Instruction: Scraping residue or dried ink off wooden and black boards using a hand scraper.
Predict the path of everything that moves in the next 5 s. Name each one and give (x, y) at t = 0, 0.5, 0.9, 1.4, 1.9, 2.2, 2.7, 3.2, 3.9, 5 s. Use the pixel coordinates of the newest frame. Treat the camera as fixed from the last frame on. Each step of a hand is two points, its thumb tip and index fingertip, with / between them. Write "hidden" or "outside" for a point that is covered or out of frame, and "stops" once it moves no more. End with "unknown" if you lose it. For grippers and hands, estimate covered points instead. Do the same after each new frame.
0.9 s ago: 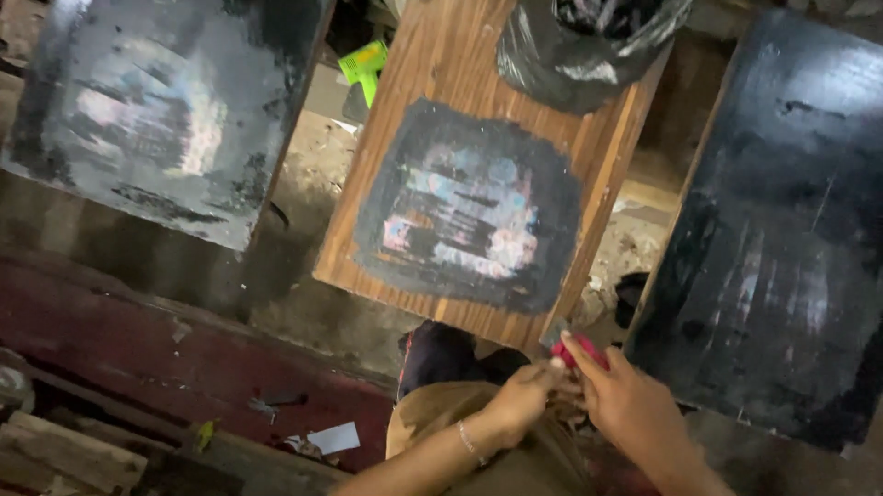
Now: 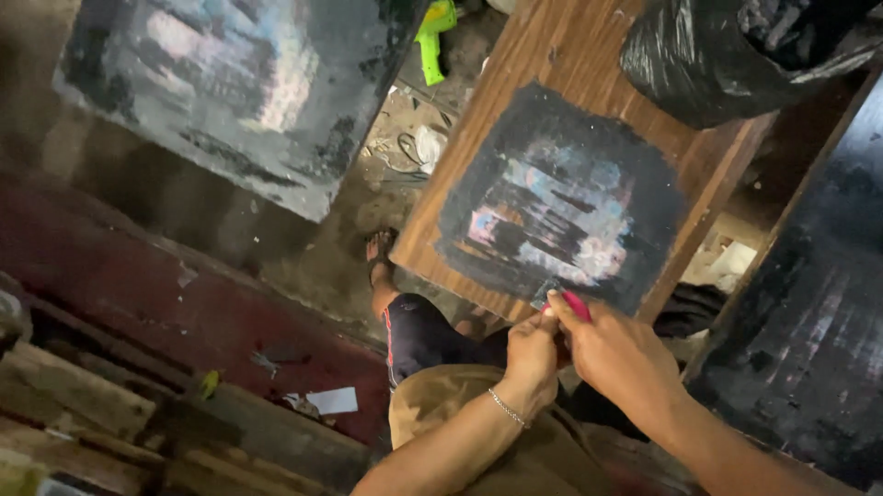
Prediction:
pink-handled scraper: (567, 304) (457, 253) (430, 261) (456, 179) (540, 41) (474, 184) (458, 248) (528, 116) (508, 236) (574, 99)
clump of gray ink scrapings: hidden (450, 241) (441, 247) (466, 182) (553, 32) (563, 30) stops
left hand: (554, 307)/(563, 323) (446, 256)/(443, 283) (422, 266)/(408, 295) (449, 188)/(449, 214) (541, 39)/(522, 65) (471, 187)/(472, 217) (446, 246)/(435, 270) (516, 133)/(517, 153) (507, 140)/(462, 140) (557, 108)/(559, 136)
right hand: (583, 335)/(550, 295) (461, 286)/(442, 242) (415, 302)/(438, 259) (434, 190)/(451, 170) (525, 35)/(532, 20) (471, 209)/(486, 162) (429, 273)/(464, 240) (499, 136)/(518, 108) (501, 263)/(529, 229) (542, 102)/(562, 80)

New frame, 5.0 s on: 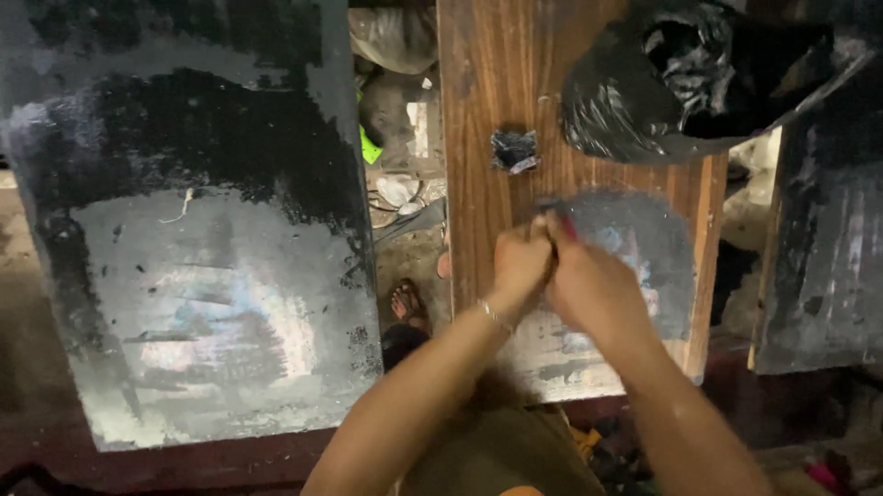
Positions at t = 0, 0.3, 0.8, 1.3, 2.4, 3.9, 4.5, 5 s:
pink-handled scraper: (559, 223) (554, 237) (583, 417) (582, 378) (598, 333) (579, 189) (630, 395) (634, 353)
left hand: (541, 223)/(554, 240) (539, 198)/(544, 202) (557, 423)/(526, 441) (575, 385)/(579, 409) (544, 220)/(567, 219) (585, 199)/(590, 211) (629, 391)/(593, 425) (618, 349)/(631, 378)
right hand: (544, 273)/(542, 222) (570, 280)/(567, 229) (595, 455)/(602, 408) (592, 429)/(586, 373) (608, 370)/(610, 309) (614, 240)/(597, 185) (643, 436)/(645, 382) (655, 404)/(638, 343)

